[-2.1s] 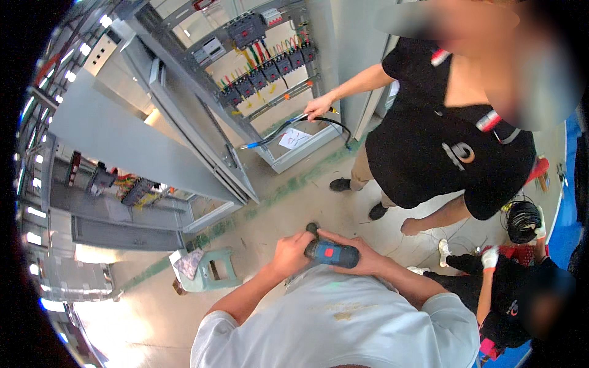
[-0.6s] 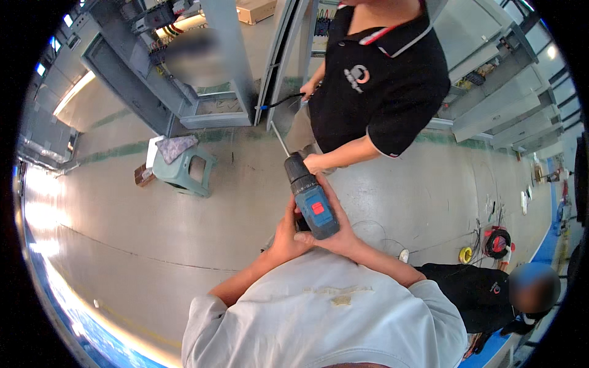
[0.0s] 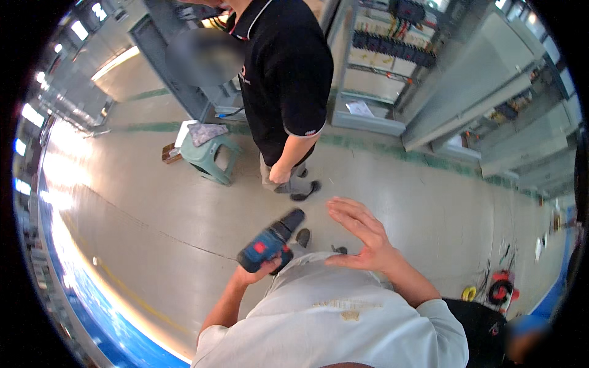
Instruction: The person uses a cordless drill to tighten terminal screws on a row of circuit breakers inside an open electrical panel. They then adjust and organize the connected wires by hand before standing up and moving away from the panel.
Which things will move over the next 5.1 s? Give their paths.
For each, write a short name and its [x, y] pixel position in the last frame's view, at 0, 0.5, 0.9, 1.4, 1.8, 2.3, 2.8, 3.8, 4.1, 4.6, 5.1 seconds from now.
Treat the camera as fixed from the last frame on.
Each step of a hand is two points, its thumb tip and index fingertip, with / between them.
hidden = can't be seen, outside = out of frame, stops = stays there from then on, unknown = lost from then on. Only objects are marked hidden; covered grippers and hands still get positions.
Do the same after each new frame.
blue cordless drill: [267, 246] [335, 239] [350, 238] [350, 221] [358, 190] [428, 161] [465, 209] outside outside stops
left hand: [281, 266]/[278, 255] [331, 260]/[326, 237] [342, 252]/[343, 231] [347, 226]/[335, 215] [363, 191]/[346, 196] [423, 163]/[419, 159] [462, 204]/[462, 205] outside outside outside outside
right hand: [327, 262]/[326, 215] [344, 271]/[329, 230] [345, 268]/[347, 230] [343, 245]/[350, 231] [355, 211]/[358, 205] [431, 189]/[414, 172] [458, 213]/[454, 206] [427, 366]/[426, 367] outside outside/[415, 365] [422, 367]/outside

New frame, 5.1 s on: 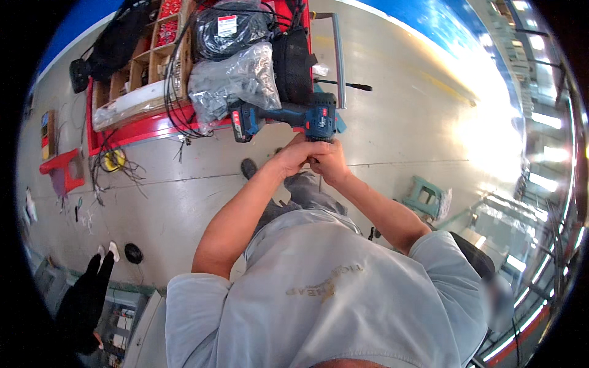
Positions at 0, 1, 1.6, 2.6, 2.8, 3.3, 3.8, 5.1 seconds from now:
blue cordless drill: [311, 118] [307, 116] [296, 112] [313, 124] [305, 152] [281, 203] [248, 276] [272, 338]
left hand: [329, 145]/[331, 143] [274, 109]/[285, 112] [330, 149]/[312, 132] [285, 156]/[269, 115] [282, 174]/[275, 135] [298, 236]/[265, 215] [272, 287]/[248, 286] [275, 343]/[275, 334]
right hand: [306, 152]/[311, 150] [310, 147]/[301, 149] [304, 153]/[293, 158] [306, 171]/[313, 168] [313, 195]/[318, 183] [327, 213]/[302, 208] [266, 262]/[257, 257] [259, 328]/[259, 330]

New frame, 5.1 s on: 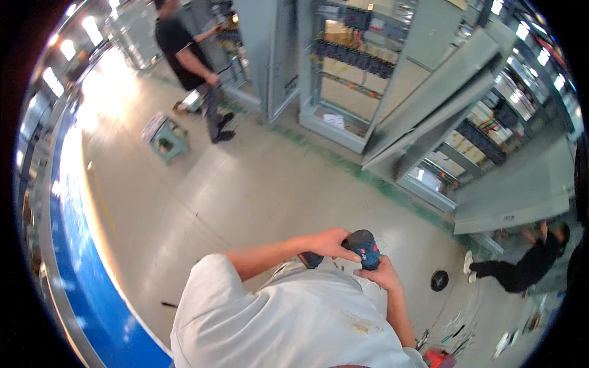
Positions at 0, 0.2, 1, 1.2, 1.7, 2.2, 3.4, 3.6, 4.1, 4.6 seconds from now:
blue cordless drill: [364, 248] [372, 259] [349, 248] [350, 249] [348, 255] [278, 238] [140, 197] [132, 177] [129, 133] [136, 119]
left hand: [358, 262]/[353, 255] [365, 269]/[359, 263] [343, 254]/[345, 251] [343, 256]/[340, 254] [343, 263]/[340, 253] [273, 246]/[267, 246] [140, 203]/[142, 201] [127, 177]/[130, 180] [128, 130]/[129, 135] [135, 114]/[136, 118]
right hand: [359, 274]/[365, 265] [370, 288]/[370, 275] [349, 273]/[355, 265] [348, 268]/[357, 263] [350, 287]/[340, 281] [287, 263]/[287, 254] [148, 198]/[146, 201] [140, 184]/[138, 187] [129, 138]/[127, 142] [132, 128]/[133, 128]

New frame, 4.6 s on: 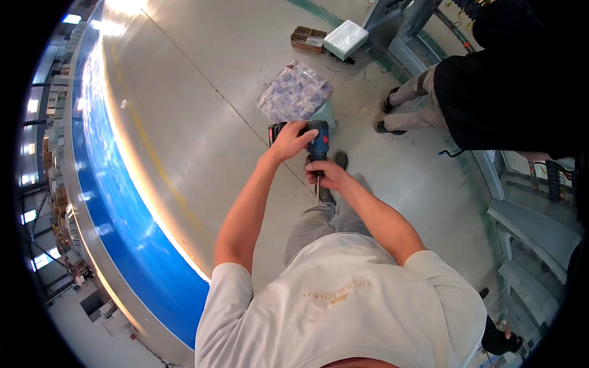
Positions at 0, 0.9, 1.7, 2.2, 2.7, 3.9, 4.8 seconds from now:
blue cordless drill: [316, 140] [314, 117] [321, 102] [318, 98] [301, 97] [316, 97] [256, 94]
left hand: [314, 132]/[308, 133] [325, 119]/[316, 125] [331, 99]/[335, 106] [325, 102]/[333, 108] [303, 102]/[305, 111] [325, 99]/[335, 103] [243, 111]/[246, 108]
right hand: [307, 165]/[309, 165] [311, 141]/[314, 144] [327, 111]/[333, 112] [320, 108]/[329, 106] [295, 113]/[295, 115] [325, 107]/[331, 106] [254, 113]/[255, 124]

